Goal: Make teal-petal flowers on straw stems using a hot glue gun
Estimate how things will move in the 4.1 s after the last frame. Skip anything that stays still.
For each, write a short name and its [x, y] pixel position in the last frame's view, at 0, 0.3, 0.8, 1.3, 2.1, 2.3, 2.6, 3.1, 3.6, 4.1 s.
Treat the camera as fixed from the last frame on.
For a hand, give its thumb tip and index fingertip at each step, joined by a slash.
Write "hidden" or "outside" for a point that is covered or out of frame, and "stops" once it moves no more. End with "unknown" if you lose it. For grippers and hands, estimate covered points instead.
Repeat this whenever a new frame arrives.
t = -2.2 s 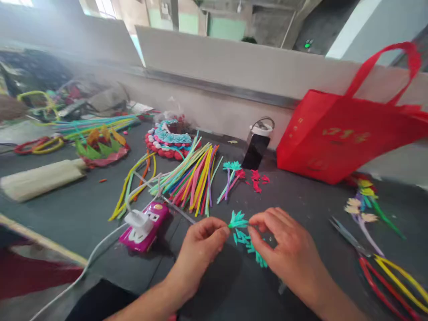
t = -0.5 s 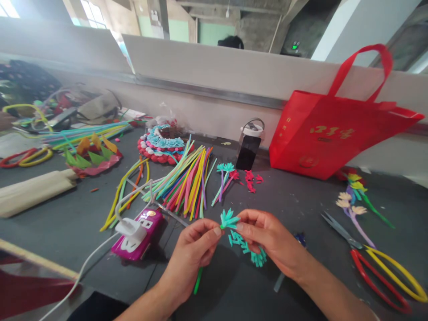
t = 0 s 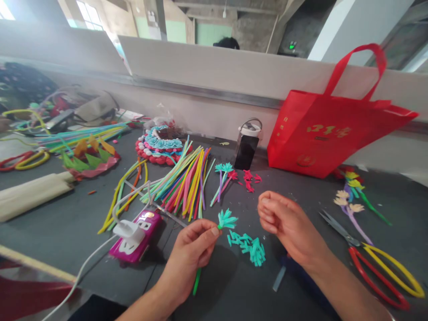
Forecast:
teal flower on green stem: [221, 226] [222, 227] [226, 232] [225, 228] [222, 225] [225, 227] [222, 225] [222, 226] [227, 233] [228, 233]
left hand: [219, 229]/[217, 234] [219, 230]/[217, 237] [225, 234]/[221, 242] [222, 229]/[218, 239] [219, 228]/[217, 237] [221, 230]/[219, 239] [219, 227]/[217, 237] [218, 228]/[217, 238] [224, 233]/[220, 243] [228, 235]/[223, 244]
right hand: [261, 201]/[268, 211] [265, 192]/[273, 209] [237, 222]/[239, 228] [264, 196]/[267, 206] [237, 225]/[239, 232] [240, 223]/[244, 231] [263, 195]/[273, 210] [281, 180]/[280, 185] [240, 223]/[236, 223] [255, 202]/[249, 212]

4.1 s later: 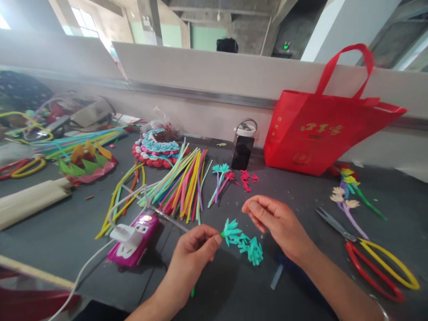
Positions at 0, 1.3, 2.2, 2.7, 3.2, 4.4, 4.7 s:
teal flower on green stem: [225, 234] [217, 222] [210, 214] [212, 216] [211, 216] [213, 220] [214, 221]
blue hot glue gun: [292, 267] [292, 267] [292, 267] [292, 267] [292, 267] [319, 258] [316, 269]
left hand: [224, 235]/[220, 245] [215, 224]/[219, 236] [211, 219]/[213, 226] [212, 220]/[213, 228] [212, 221]/[213, 228] [214, 226]/[214, 231] [215, 227]/[212, 234]
right hand: [250, 202]/[245, 212] [280, 192]/[286, 191] [286, 171]/[286, 188] [276, 184]/[279, 177] [270, 196]/[265, 175] [324, 282]/[316, 266] [295, 266]/[279, 257]

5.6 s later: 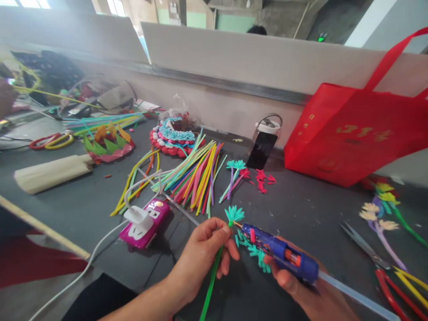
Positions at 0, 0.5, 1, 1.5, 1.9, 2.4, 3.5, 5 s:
blue hot glue gun: [280, 251] [279, 251] [278, 251] [278, 252] [278, 253] [278, 253] [327, 276] [320, 275]
right hand: [276, 272]/[267, 251] [273, 271]/[270, 257] [274, 273]/[273, 250] [272, 272]/[271, 251] [272, 274]/[272, 249] [270, 272]/[272, 266] [331, 285]/[333, 269] [244, 237]/[243, 244]

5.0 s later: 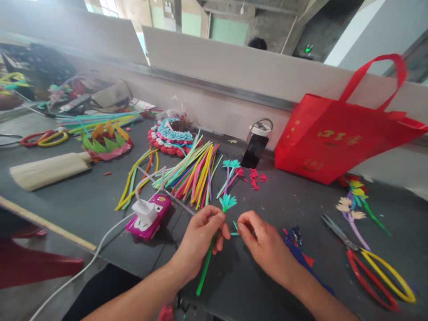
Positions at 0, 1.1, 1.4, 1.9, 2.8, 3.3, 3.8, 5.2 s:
teal flower on green stem: [225, 210] [229, 215] [230, 216] [232, 218] [232, 220] [232, 219] stops
left hand: [227, 213]/[224, 221] [231, 217]/[226, 226] [232, 218]/[227, 227] [235, 220]/[230, 229] [235, 223]/[231, 229] [235, 223]/[231, 229] [235, 223]/[231, 230] [232, 218]/[228, 226]
right hand: [240, 226]/[238, 231] [249, 220]/[239, 218] [244, 221]/[237, 221] [244, 218]/[240, 220] [244, 218]/[240, 221] [243, 217]/[240, 221] [243, 217]/[240, 221] [241, 221]/[240, 225]

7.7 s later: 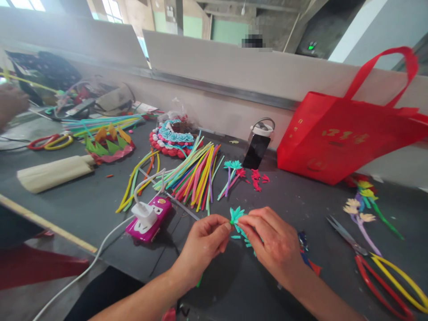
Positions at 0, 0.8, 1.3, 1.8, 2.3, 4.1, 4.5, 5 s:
teal flower on green stem: [233, 222] [233, 222] [230, 217] [230, 217] [227, 216] [225, 214] stops
blue hot glue gun: [304, 249] [304, 249] hidden hidden hidden hidden [264, 244] [259, 250]
left hand: [235, 223]/[232, 233] [235, 226]/[233, 234] [230, 218]/[231, 229] [230, 218]/[232, 231] [227, 218]/[229, 228] [225, 217]/[222, 228] stops
right hand: [243, 223]/[240, 224] [243, 222]/[240, 223] [254, 217]/[250, 214] [252, 220]/[248, 218] [255, 218]/[247, 215] unknown

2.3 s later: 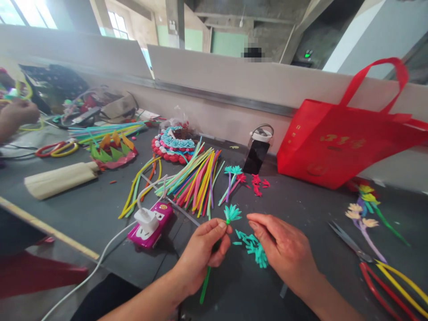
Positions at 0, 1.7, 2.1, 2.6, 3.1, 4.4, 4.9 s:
left hand: [228, 223]/[231, 234] [226, 222]/[223, 233] stops

